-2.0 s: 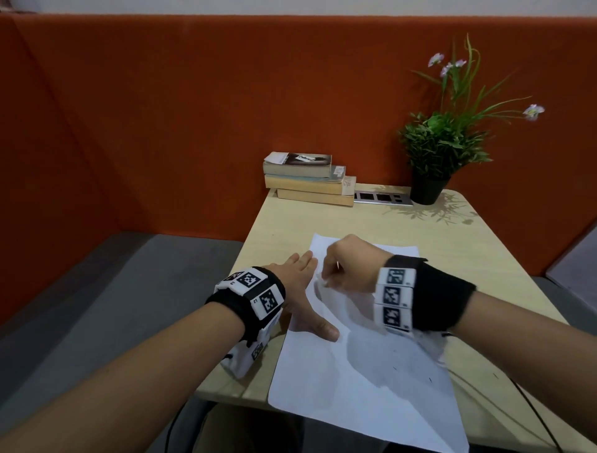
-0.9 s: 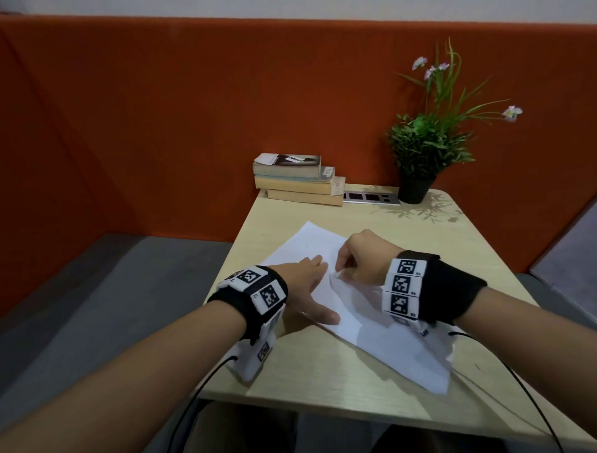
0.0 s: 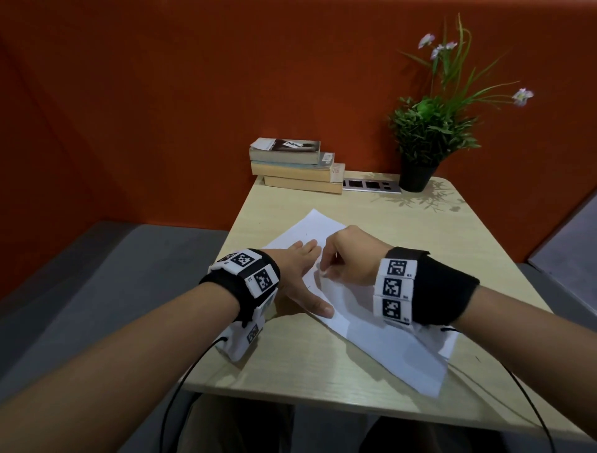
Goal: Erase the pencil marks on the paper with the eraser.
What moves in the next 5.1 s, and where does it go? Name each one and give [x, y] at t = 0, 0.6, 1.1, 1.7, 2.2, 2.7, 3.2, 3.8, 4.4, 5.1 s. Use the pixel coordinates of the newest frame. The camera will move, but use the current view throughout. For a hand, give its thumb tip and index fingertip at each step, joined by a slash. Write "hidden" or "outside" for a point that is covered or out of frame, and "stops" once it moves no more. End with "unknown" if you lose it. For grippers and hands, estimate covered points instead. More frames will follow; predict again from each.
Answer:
white sheet of paper: [355, 294] [355, 295] [357, 296] [357, 296] [356, 295] [339, 271] stops
small white eraser: [322, 274] [324, 281] [319, 269] [319, 277] [346, 288] [331, 280] [317, 299] [318, 314] [320, 312] [327, 297]
left hand: [326, 313]/[323, 244] [326, 315]/[323, 245] [327, 315]/[330, 246] [328, 316]/[332, 254] [320, 308]/[320, 246] [292, 291]/[317, 261] [311, 321]/[310, 251] [309, 322]/[308, 251] [309, 321]/[308, 250] [313, 321]/[305, 257]
right hand: [327, 271]/[322, 271] [330, 276]/[326, 278] [326, 267]/[319, 269] [323, 274]/[317, 276] [350, 287]/[344, 288] [336, 277]/[332, 277] [320, 296]/[320, 297] [322, 311]/[321, 315] [323, 309]/[321, 312] [329, 295]/[330, 298]

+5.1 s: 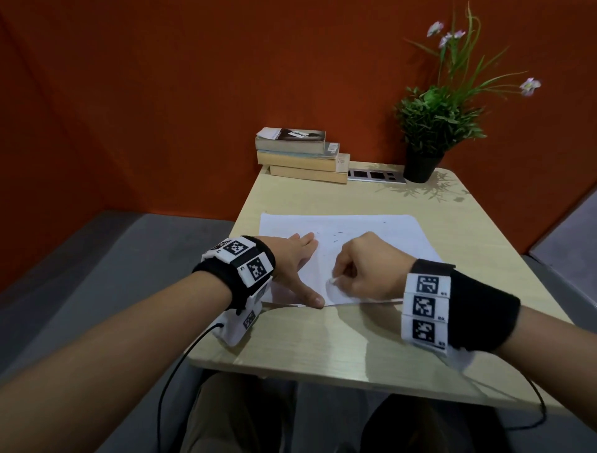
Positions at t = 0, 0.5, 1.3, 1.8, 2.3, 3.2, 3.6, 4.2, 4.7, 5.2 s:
white sheet of paper: [343, 258] [342, 257] [344, 257] [344, 257] [342, 257] [333, 264] [330, 263] [329, 264] [362, 269] [379, 279]
small white eraser: [334, 281] [333, 282] [341, 253] [340, 260] [345, 257] [357, 275] [343, 285] [356, 272] [378, 285] [356, 283]
left hand: [320, 304]/[312, 244] [323, 305]/[316, 237] [322, 304]/[315, 238] [322, 304]/[315, 237] [322, 305]/[315, 237] [345, 301]/[340, 247] [345, 302]/[340, 247] [343, 303]/[339, 246] [343, 270]/[320, 265] [332, 302]/[314, 260]
right hand: [336, 279]/[337, 283] [337, 280]/[337, 285] [347, 249]/[343, 255] [345, 259]/[345, 266] [353, 256]/[352, 261] [361, 272]/[360, 275] [346, 282]/[350, 287] [357, 269]/[358, 274] [378, 283]/[382, 283] [359, 284]/[359, 283]

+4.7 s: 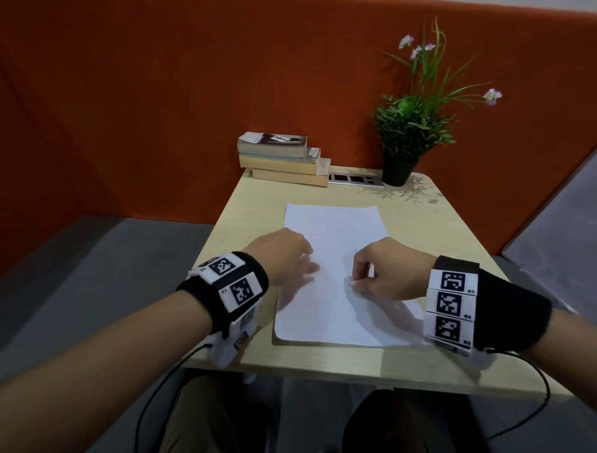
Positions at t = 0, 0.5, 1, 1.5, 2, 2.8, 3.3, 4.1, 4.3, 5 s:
white sheet of paper: [339, 268] [356, 277] [356, 279] [351, 273] [357, 282] stops
small white eraser: [354, 283] [332, 281] [308, 275] [310, 287] [322, 285] [310, 261] [309, 295] [304, 274] [310, 312] [312, 321]
left hand: [320, 269]/[299, 264] [309, 300]/[293, 260] [305, 302]/[308, 246] [305, 294]/[301, 241] [320, 306]/[325, 272] [314, 310]/[303, 247] [312, 320]/[303, 246] [311, 328]/[308, 247] [309, 333]/[302, 247] [307, 335]/[303, 245]
right hand: [353, 281]/[358, 281] [335, 282]/[336, 281] [313, 271]/[310, 273] [308, 287]/[311, 279] [324, 287]/[323, 284] [308, 261]/[311, 259] [313, 291]/[314, 293] [307, 272]/[307, 274] [313, 307]/[312, 310] [315, 318]/[312, 319]

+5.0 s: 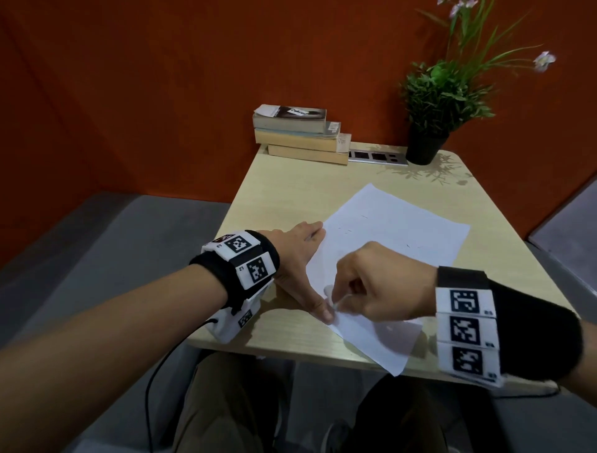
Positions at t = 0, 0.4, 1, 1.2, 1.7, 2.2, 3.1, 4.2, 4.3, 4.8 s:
white sheet of paper: [377, 265] [377, 266] [376, 265] [377, 266] [374, 266] [373, 265] [372, 267] [372, 266] [372, 266] [339, 243]
small white eraser: [334, 305] [330, 281] [330, 273] [345, 309] [358, 256] [343, 248] [359, 312] [352, 289] [359, 309] [385, 268]
left hand: [329, 319]/[323, 226] [331, 318]/[323, 227] [333, 317]/[324, 225] [330, 319]/[322, 227] [356, 292]/[339, 239] [361, 310]/[353, 230] [356, 318]/[341, 227] [359, 321]/[342, 226] [358, 318]/[341, 227] [333, 280]/[299, 245]
right hand: [337, 302]/[334, 303] [333, 279]/[334, 282] [336, 269]/[334, 274] [350, 308]/[343, 305] [360, 257]/[359, 254] [351, 247]/[345, 249] [371, 311]/[359, 316] [364, 288]/[360, 294] [371, 307]/[359, 314] [385, 268]/[384, 268]

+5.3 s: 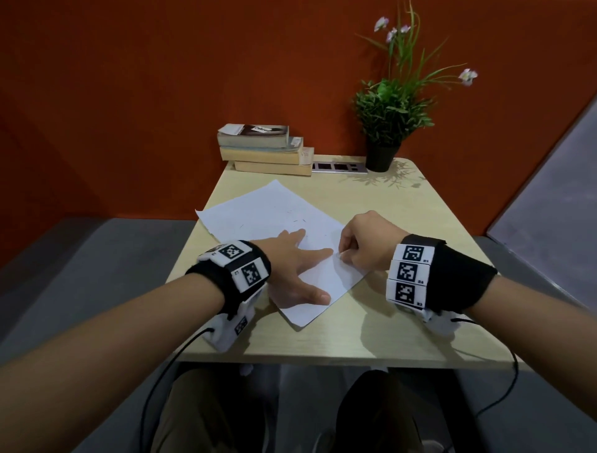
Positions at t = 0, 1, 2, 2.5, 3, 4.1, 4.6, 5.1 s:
white sheet of paper: [285, 245] [282, 244] [285, 246] [315, 258] [318, 263] stops
small white eraser: [341, 256] [339, 268] [341, 291] [353, 279] [294, 251] [318, 280] [289, 229] [297, 265]
left hand: [331, 298]/[328, 246] [329, 300]/[330, 244] [324, 307]/[330, 249] [289, 283]/[287, 246] [285, 307]/[274, 233] stops
right hand: [346, 252]/[342, 254] [346, 265]/[338, 269] [350, 291]/[342, 293] [353, 281]/[353, 279] [295, 250]/[298, 247] [327, 278]/[318, 279] [291, 229]/[293, 230] [302, 264]/[296, 265]

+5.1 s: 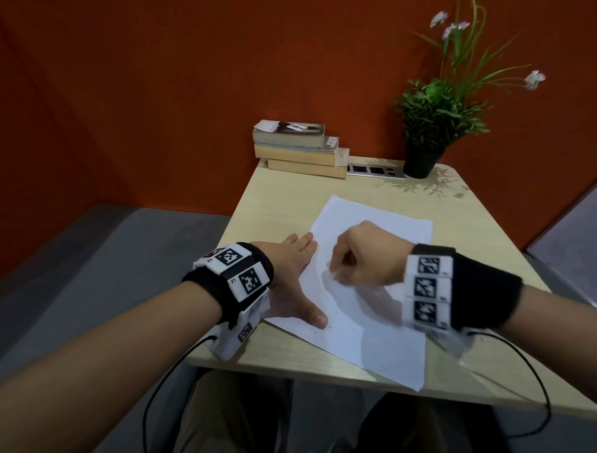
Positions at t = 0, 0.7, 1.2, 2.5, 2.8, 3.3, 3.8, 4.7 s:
small white eraser: [334, 276] [336, 279] [364, 310] [329, 254] [333, 250] [333, 290] [363, 275] [380, 273]
right hand: [339, 275]/[334, 275] [342, 278]/[335, 277] [375, 310]/[364, 309] [342, 253]/[341, 261] [348, 247]/[342, 256] [345, 290]/[346, 300] [370, 276]/[365, 281] [387, 271]/[384, 276]

